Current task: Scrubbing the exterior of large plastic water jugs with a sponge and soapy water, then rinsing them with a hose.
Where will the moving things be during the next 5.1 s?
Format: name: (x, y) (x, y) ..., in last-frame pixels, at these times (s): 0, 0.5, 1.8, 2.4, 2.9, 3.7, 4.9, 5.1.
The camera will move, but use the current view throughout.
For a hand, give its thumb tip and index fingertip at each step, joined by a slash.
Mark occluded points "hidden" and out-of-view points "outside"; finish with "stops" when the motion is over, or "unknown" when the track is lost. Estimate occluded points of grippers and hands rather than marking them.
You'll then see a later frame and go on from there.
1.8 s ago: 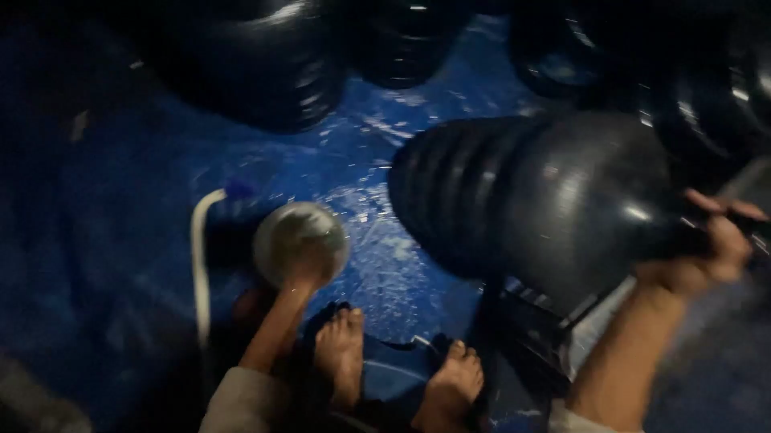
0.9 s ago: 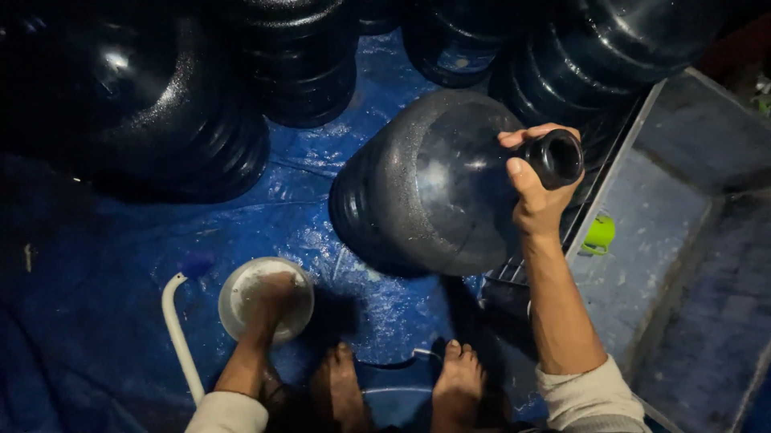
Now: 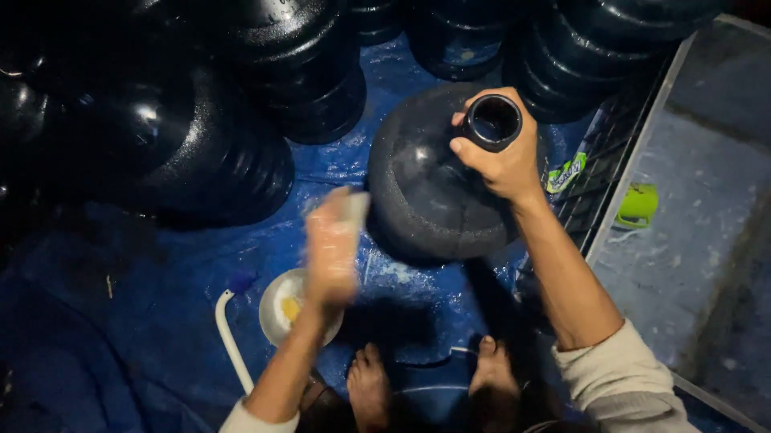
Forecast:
large dark blue water jug with red label: (448, 172) (455, 165) (437, 173) (441, 182) (434, 189) (431, 183) (440, 175) (432, 174)
small brown scrub brush: (353, 214) (456, 220) (415, 205) (434, 208) (433, 247) (419, 215) (409, 184) (440, 216)
left hand: (343, 232)/(359, 219) (438, 241)/(456, 217) (416, 220)/(410, 199) (422, 224)/(426, 191) (422, 248)/(434, 223) (414, 222)/(417, 202) (411, 199)/(411, 178) (443, 229)/(447, 221)
right hand: (447, 143)/(471, 106) (446, 142)/(470, 104) (449, 155)/(473, 120) (460, 173)/(482, 137) (446, 187)/(452, 148) (429, 159)/(456, 122) (439, 165)/(462, 122) (441, 165)/(462, 116)

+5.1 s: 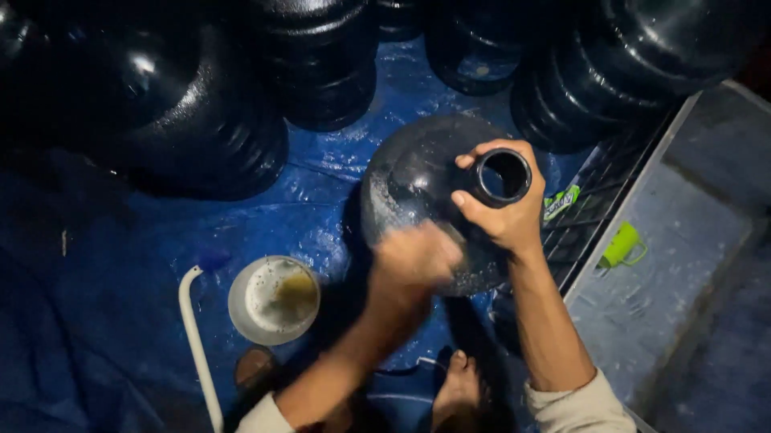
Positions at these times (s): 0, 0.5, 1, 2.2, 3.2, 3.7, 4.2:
large dark blue water jug with red label: (442, 204) (448, 209) (443, 217) (439, 211) (460, 212) (485, 205) (479, 209)
small brown scrub brush: (446, 250) (448, 261) (399, 193) (393, 211) (450, 293) (442, 229) (417, 171)
left hand: (447, 264)/(451, 256) (443, 254)/(447, 245) (401, 212)/(405, 189) (403, 233)/(401, 212) (440, 297)/(443, 280) (440, 240)/(441, 216) (420, 198)/(418, 171)
right hand: (453, 197)/(483, 152) (456, 196)/(490, 155) (445, 195)/(472, 165) (448, 182)/(483, 152) (540, 177)/(563, 149) (615, 183)/(629, 158) (578, 194)/(597, 163)

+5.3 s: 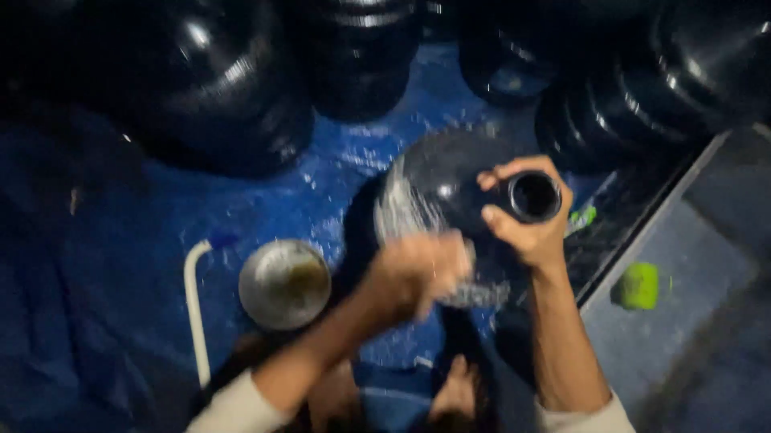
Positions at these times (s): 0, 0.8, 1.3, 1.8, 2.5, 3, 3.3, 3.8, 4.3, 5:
large dark blue water jug with red label: (458, 216) (473, 215) (473, 202) (473, 202) (490, 215) (507, 204) (507, 203) (497, 216) (475, 231) (452, 218)
small brown scrub brush: (458, 259) (452, 234) (435, 161) (472, 253) (454, 147) (459, 153) (454, 162) (446, 153) (428, 204) (409, 160)
left hand: (452, 262)/(462, 257) (446, 258)/(458, 240) (438, 190)/(446, 161) (468, 268)/(483, 250) (453, 177)/(454, 147) (455, 181)/(455, 149) (450, 186)/(448, 157) (443, 186)/(441, 149) (433, 227)/(433, 202) (413, 192)/(416, 160)
right hand: (477, 207)/(499, 172) (491, 210)/(521, 174) (491, 193)/(523, 154) (492, 191)/(543, 149) (606, 206)/(639, 185) (654, 192)/(678, 175) (639, 193)/(667, 176) (604, 209)/(631, 181) (548, 222)/(574, 192) (480, 212)/(501, 176)

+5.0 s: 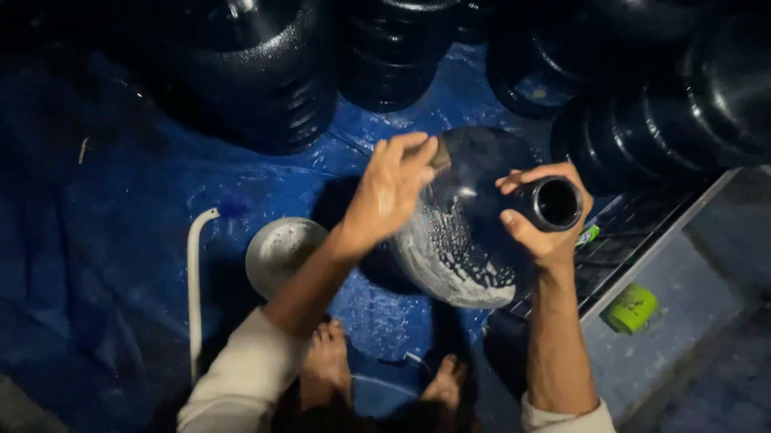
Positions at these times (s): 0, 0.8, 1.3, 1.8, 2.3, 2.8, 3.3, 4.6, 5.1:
large dark blue water jug with red label: (470, 218) (474, 224) (480, 215) (482, 211) (484, 218) (491, 236) (501, 230) (511, 225) (515, 220)
small brown scrub brush: (435, 158) (434, 185) (484, 254) (453, 209) (487, 143) (499, 166) (495, 152) (473, 253) (458, 275)
left hand: (436, 189)/(442, 158) (434, 220)/(448, 209) (472, 267)/(489, 252) (450, 219)/(466, 219) (482, 161)/(496, 142) (491, 181)/(507, 160) (485, 171)/(506, 146) (468, 261)/(472, 236) (446, 286)/(453, 264)
right hand: (498, 215)/(522, 184) (493, 194)/(540, 175) (506, 195)/(542, 167) (508, 196)/(542, 169) (507, 217)/(538, 188) (508, 259)/(531, 232) (546, 254)/(570, 224) (655, 246)/(665, 215) (638, 219)/(656, 195)

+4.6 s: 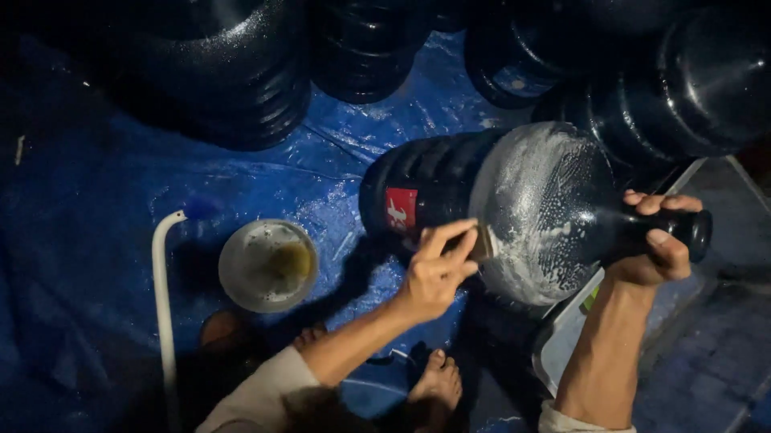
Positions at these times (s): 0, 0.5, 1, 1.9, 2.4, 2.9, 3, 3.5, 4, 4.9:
large dark blue water jug with red label: (512, 210) (517, 206) (523, 198) (517, 218) (516, 208) (520, 192) stops
small brown scrub brush: (479, 243) (462, 265) (295, 259) (539, 219) (517, 126) (492, 135) (499, 222) (523, 223) (532, 163) (487, 166)
left hand: (474, 251)/(480, 226) (448, 275)/(458, 254) (304, 260)/(300, 250) (503, 218)/(541, 197) (505, 151)/(517, 137) (482, 165)/(479, 140) (488, 237)/(492, 221) (501, 224)/(521, 203) (505, 182)/(542, 159) (483, 199)/(486, 167)
right hand: (659, 235)/(673, 205) (644, 207)/(664, 183) (642, 201)/(657, 173) (630, 227)/(661, 198) (636, 192)/(664, 163) (663, 172)/(683, 154) (678, 167)/(690, 157) (657, 179)/(682, 155) (619, 175)/(655, 159) (640, 176)/(668, 166)

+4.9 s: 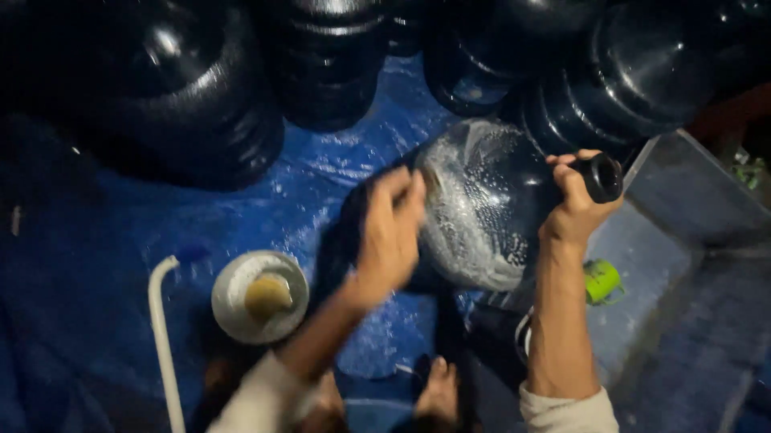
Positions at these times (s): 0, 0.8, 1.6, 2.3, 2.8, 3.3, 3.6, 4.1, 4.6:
large dark blue water jug with red label: (470, 206) (461, 205) (467, 218) (458, 227) (466, 228) (468, 220) (469, 206) (454, 215) (467, 200)
small brown scrub brush: (425, 188) (436, 203) (426, 151) (417, 213) (432, 166) (435, 156) (457, 274) (461, 230) (391, 174)
left hand: (427, 217)/(425, 188) (439, 235)/(445, 211) (424, 186)/(427, 154) (419, 233)/(415, 207) (430, 189)/(431, 164) (432, 185)/(433, 158) (456, 273)/(445, 252) (447, 236)/(459, 211) (402, 196)/(407, 176)
right hand: (562, 175)/(583, 163) (552, 194)/(581, 169) (570, 215)/(582, 191) (560, 205)/(584, 186) (577, 214)/(592, 191) (577, 196)/(593, 173) (583, 171)/(594, 156) (529, 187)/(550, 167) (482, 173)/(512, 161)

